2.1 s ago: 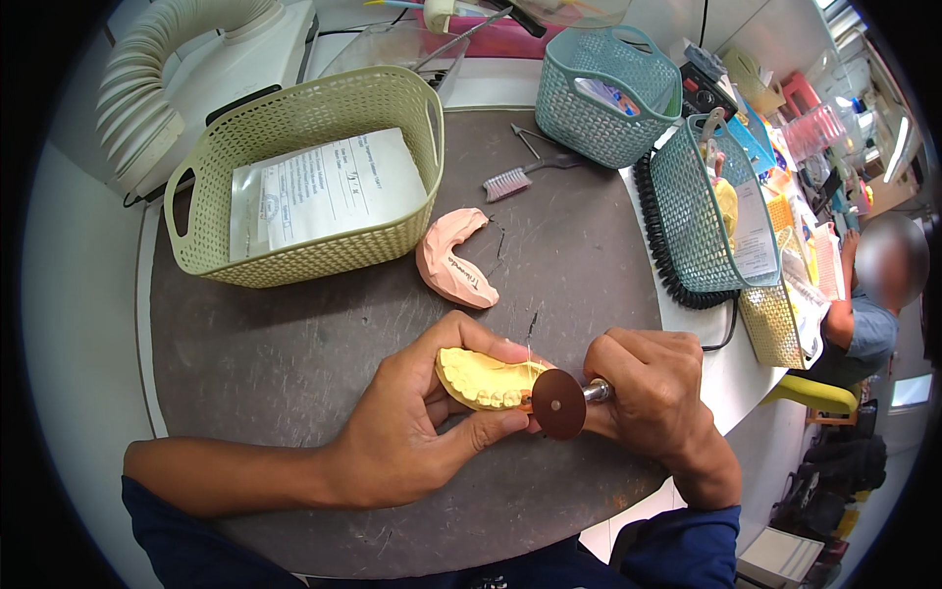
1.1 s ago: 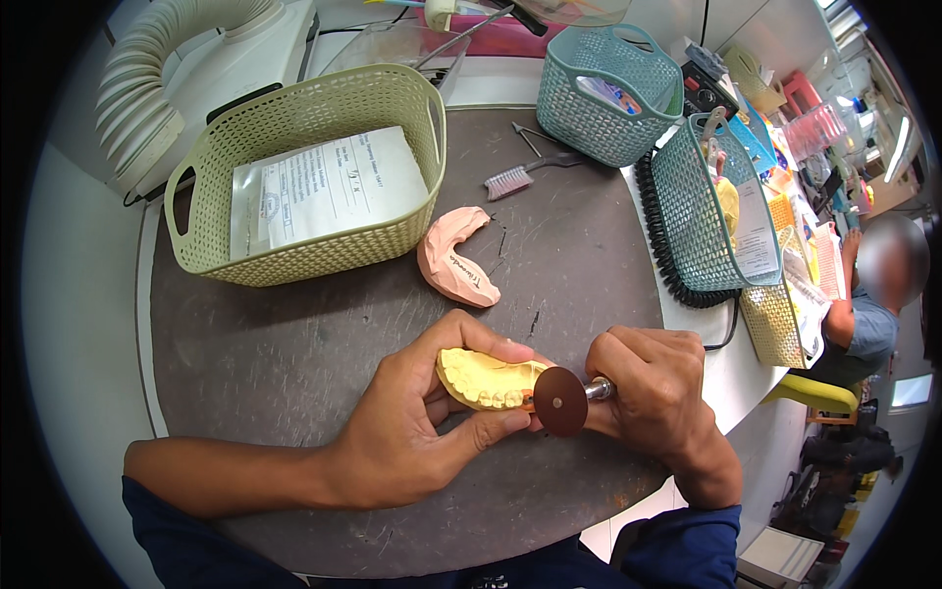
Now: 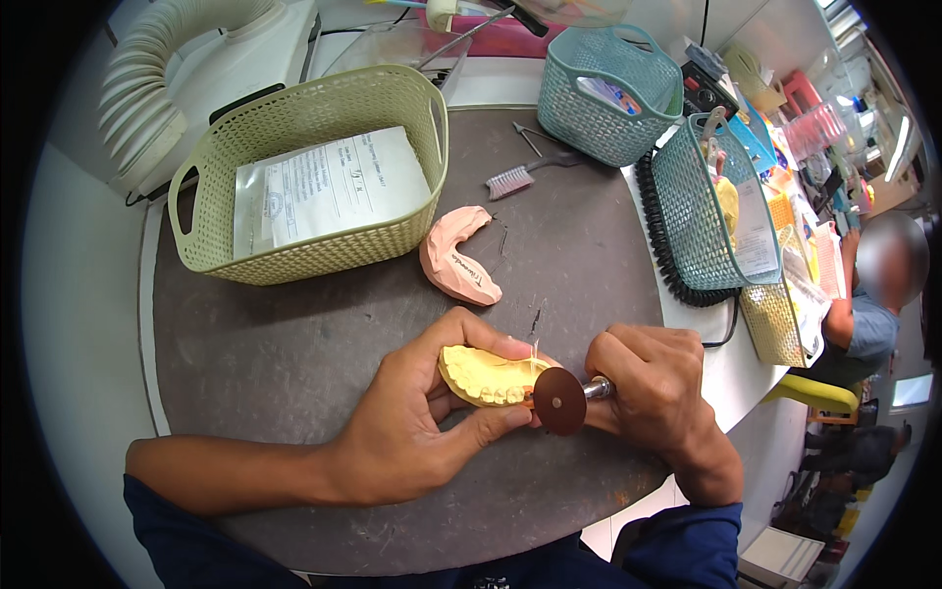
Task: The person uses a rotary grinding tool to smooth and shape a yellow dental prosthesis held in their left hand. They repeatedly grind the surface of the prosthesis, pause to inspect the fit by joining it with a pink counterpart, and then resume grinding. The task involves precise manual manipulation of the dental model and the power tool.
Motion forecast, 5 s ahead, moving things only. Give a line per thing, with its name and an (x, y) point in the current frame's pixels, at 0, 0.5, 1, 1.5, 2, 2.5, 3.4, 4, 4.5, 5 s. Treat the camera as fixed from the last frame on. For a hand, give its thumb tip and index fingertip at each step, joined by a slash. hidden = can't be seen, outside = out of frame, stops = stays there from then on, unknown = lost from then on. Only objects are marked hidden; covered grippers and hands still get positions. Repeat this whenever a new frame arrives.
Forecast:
yellow dental model: (487, 377) (490, 379) (488, 378) (489, 377) (490, 377) (488, 378) (488, 381) (484, 347) (489, 352) (488, 360)
pink dental model: (452, 256) (452, 256) (452, 256) (452, 256) (452, 256) (452, 256) (452, 256) (452, 256) (452, 256) (488, 286)
rotary grinding tool with disc: (624, 384) (624, 384) (625, 384) (625, 384) (628, 381) (624, 384) (624, 386) (631, 238) (560, 182) (574, 200)
left hand: (524, 419)/(520, 358) (526, 420)/(522, 359) (524, 421)/(521, 360) (525, 419)/(521, 358) (524, 417)/(519, 360) (525, 418)/(519, 360) (522, 421)/(518, 360) (505, 369)/(496, 319) (504, 359)/(503, 328) (504, 376)/(503, 329)

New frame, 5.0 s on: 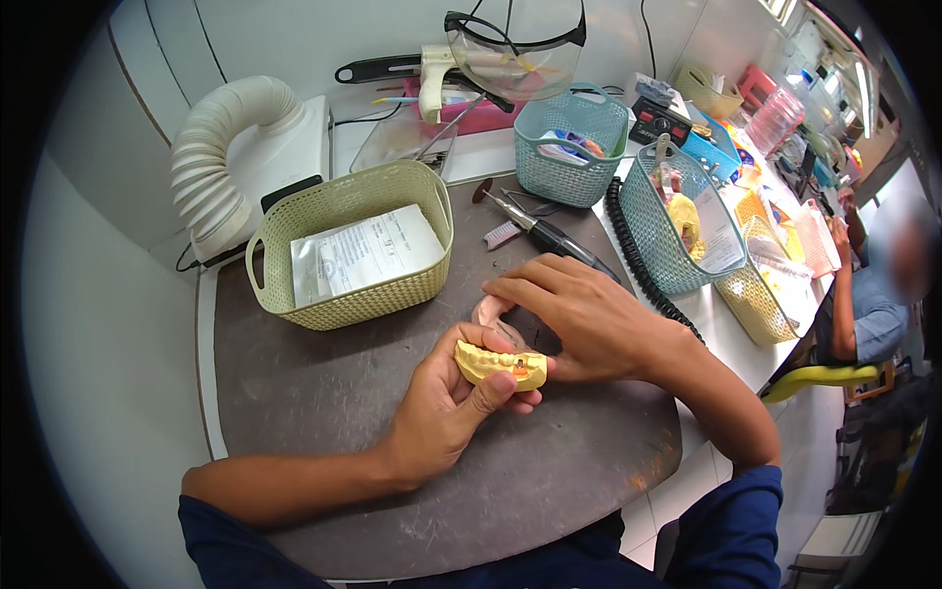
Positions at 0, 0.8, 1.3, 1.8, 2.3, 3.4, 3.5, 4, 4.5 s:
yellow dental model: (500, 365) (508, 355) (511, 359) (515, 360) (514, 359) (517, 340) stops
pink dental model: (496, 315) (555, 331) (549, 340) (549, 343) (553, 347) (558, 330) stops
left hand: (512, 373)/(510, 344) (505, 353)/(515, 318) (504, 354)/(503, 318) (512, 364)/(507, 333) (515, 372)/(506, 336) (514, 368)/(501, 312) stops
right hand: (526, 358)/(500, 287) (567, 368)/(557, 278) (560, 372)/(544, 292) (560, 379)/(546, 294) (559, 401)/(548, 298) (559, 390)/(554, 281) stops

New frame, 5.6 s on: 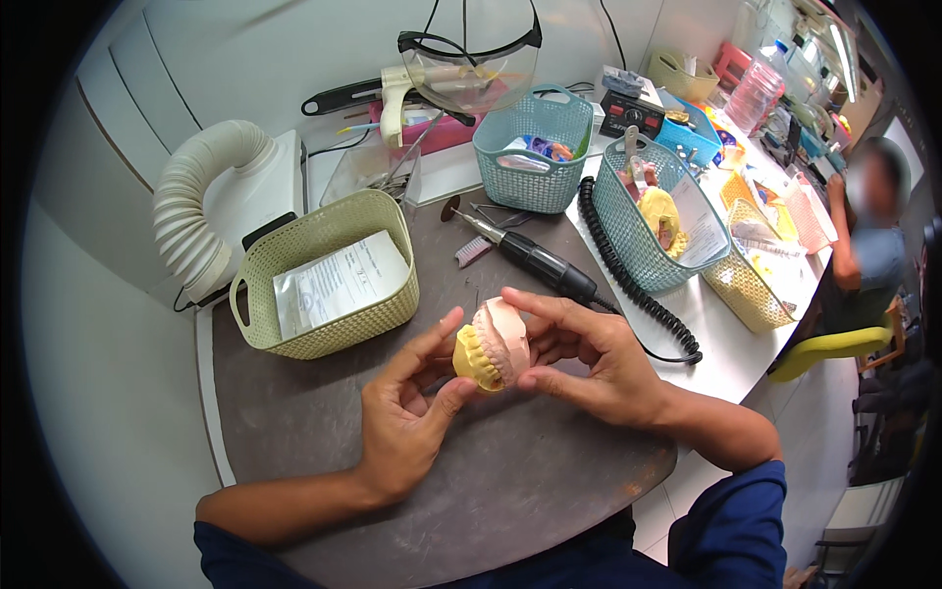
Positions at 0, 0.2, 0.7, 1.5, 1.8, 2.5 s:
yellow dental model: (475, 359) (474, 360) (478, 367) (476, 379) (487, 384) (590, 358)
pink dental model: (503, 339) (501, 339) (503, 346) (488, 344) (492, 348) (603, 317)
left hand: (480, 385)/(460, 317) (481, 384)/(463, 326) (484, 387)/(461, 327) (492, 398)/(454, 313) (501, 410)/(463, 323) (572, 397)/(628, 279)
right hand: (527, 383)/(509, 292) (524, 382)/(513, 297) (525, 384)/(507, 304) (492, 418)/(494, 316) (506, 413)/(497, 320) (590, 375)/(613, 273)

